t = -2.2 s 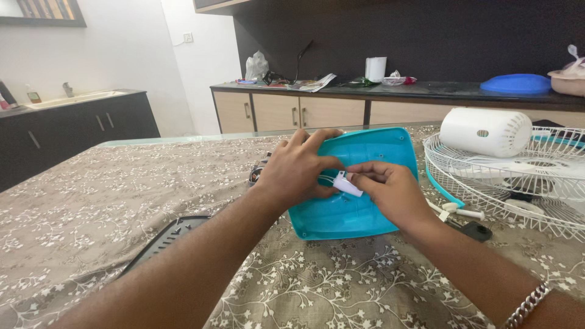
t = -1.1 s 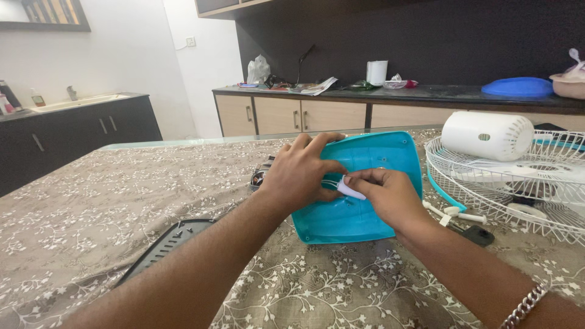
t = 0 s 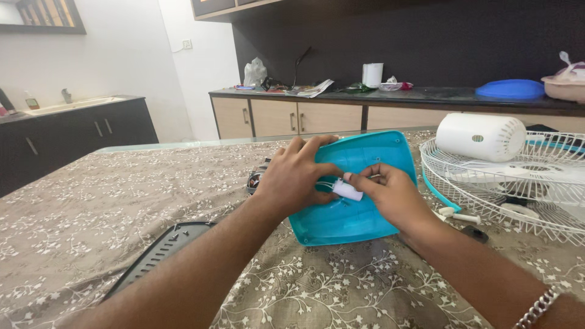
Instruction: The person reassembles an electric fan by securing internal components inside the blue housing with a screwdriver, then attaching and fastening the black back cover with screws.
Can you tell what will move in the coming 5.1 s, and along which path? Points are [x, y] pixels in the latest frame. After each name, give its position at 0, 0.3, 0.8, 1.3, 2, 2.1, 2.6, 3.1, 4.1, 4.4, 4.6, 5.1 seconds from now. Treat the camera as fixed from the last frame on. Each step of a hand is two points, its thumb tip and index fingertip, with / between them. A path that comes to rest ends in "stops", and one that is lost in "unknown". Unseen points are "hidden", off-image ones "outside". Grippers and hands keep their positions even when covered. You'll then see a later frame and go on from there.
green-handled screwdriver: hidden [439, 264] [431, 260] [417, 199] [364, 192] [366, 192] [360, 200] [359, 190] hidden hidden hidden hidden
right hand: [351, 178]/[356, 184] [400, 184]/[404, 189] [444, 280]/[449, 263] [429, 209]/[429, 207] [358, 201]/[365, 184] [359, 201]/[366, 183] [365, 208]/[358, 190] [355, 199]/[361, 173] [353, 204]/[338, 184] [356, 201]/[347, 170] [356, 201]/[340, 183] [355, 197]/[342, 179]

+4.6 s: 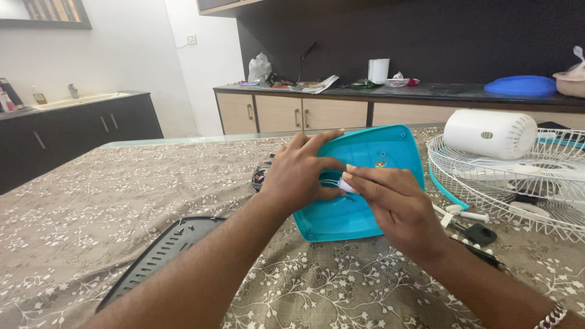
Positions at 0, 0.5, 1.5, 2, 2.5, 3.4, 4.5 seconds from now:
right hand: [363, 194]/[346, 177] [361, 191]/[348, 172] [357, 198]/[345, 165] [366, 190]/[356, 158] [356, 189]/[351, 162] [366, 195]/[361, 174] [350, 197]/[361, 180]

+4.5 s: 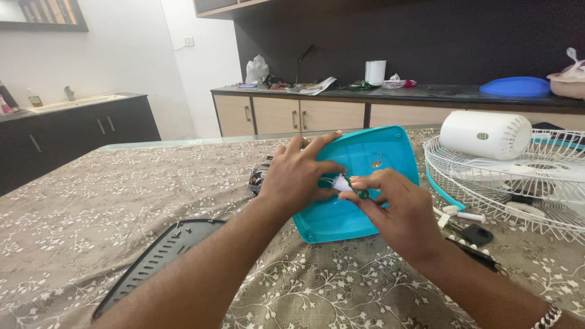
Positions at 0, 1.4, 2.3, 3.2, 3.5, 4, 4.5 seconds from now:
blue plastic fan base housing: [354, 186] [351, 186] [341, 191] stops
green-handled screwdriver: [356, 187] [346, 253] [410, 263] stops
black push-button switch with white buttons: [473, 255] [473, 255] hidden [465, 217] [474, 206] [419, 173] [395, 180]
left hand: [332, 197]/[339, 173] [295, 178]/[281, 156] [299, 204]/[277, 184] stops
right hand: [347, 199]/[358, 182] [333, 266]/[333, 241] [396, 256]/[390, 233] [472, 199]/[452, 211] [475, 187]/[443, 189] [421, 164]/[414, 148] [375, 201]/[396, 158]

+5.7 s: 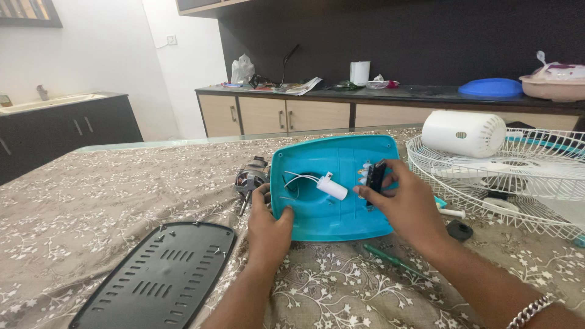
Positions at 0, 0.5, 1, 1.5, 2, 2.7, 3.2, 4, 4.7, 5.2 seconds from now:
black push-button switch with white buttons: [375, 182] [372, 181] [372, 185] [367, 184] stops
left hand: [288, 207]/[271, 185] [289, 206]/[272, 186] [289, 206]/[272, 185] [288, 205]/[266, 182] [344, 180]/[343, 154] [362, 186]/[361, 160] [353, 189]/[362, 160] stops
right hand: [359, 191]/[382, 167] [356, 192]/[376, 166] [354, 197]/[378, 170] [373, 189]/[391, 176] [376, 196]/[395, 172] [373, 209]/[384, 188] [370, 222]/[373, 205] [361, 224]/[371, 207] [359, 223]/[378, 216] [359, 216]/[380, 210]

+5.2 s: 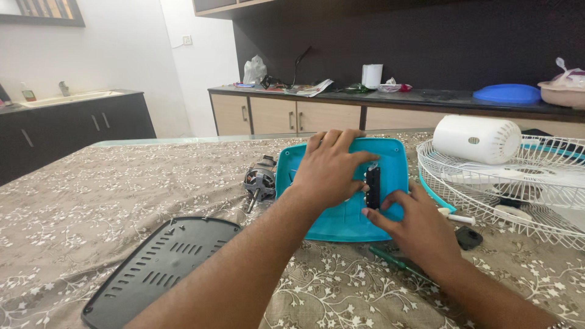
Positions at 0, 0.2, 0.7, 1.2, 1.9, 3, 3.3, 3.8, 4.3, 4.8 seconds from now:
small metal screw: hidden hidden hidden [225, 243] hidden [364, 187] [370, 180] [380, 168] [375, 166] [375, 165]
left hand: [361, 192]/[374, 159] [363, 190]/[375, 152] [286, 166]/[278, 154] [224, 254]/[220, 241] [233, 224]/[230, 225] [355, 191]/[361, 172] [371, 175]/[369, 152] [371, 177]/[373, 164] [367, 174]/[373, 164] [371, 177]/[373, 163]
right hand: [367, 217]/[388, 212] [370, 209]/[395, 197] [362, 210]/[378, 203] [344, 224]/[355, 225] [340, 224]/[346, 223] [376, 195]/[369, 190] [406, 177]/[400, 174] [391, 170]/[383, 168] [381, 166]/[376, 168] [381, 165]/[377, 164]

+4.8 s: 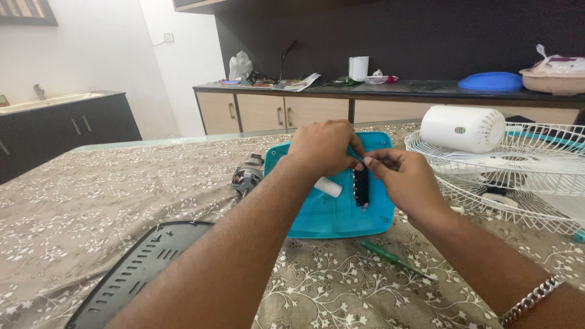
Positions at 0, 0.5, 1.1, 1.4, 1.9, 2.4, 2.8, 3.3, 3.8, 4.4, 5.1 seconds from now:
green-handled screwdriver: [393, 259] [393, 259] [393, 259] [393, 259] [393, 259] [390, 256] [398, 193] [395, 187] [401, 185] [417, 175] [412, 174]
left hand: [358, 173]/[360, 159] [359, 174]/[358, 157] [361, 173]/[361, 152] [362, 170]/[360, 157] [357, 167]/[364, 159] [362, 169]/[360, 154] [360, 169]/[364, 158] [362, 169]/[363, 160] [359, 169]/[360, 161] [360, 161]/[367, 157] [361, 166]/[366, 152]
right hand: [368, 160]/[364, 159] [366, 161]/[366, 159] [366, 161]/[367, 163] [370, 162]/[369, 167] [361, 226]/[386, 238] [374, 264]/[381, 249] [402, 182]/[393, 184] [407, 184]/[399, 181] [415, 179]/[402, 173] [431, 172]/[423, 164] [425, 173]/[416, 164]

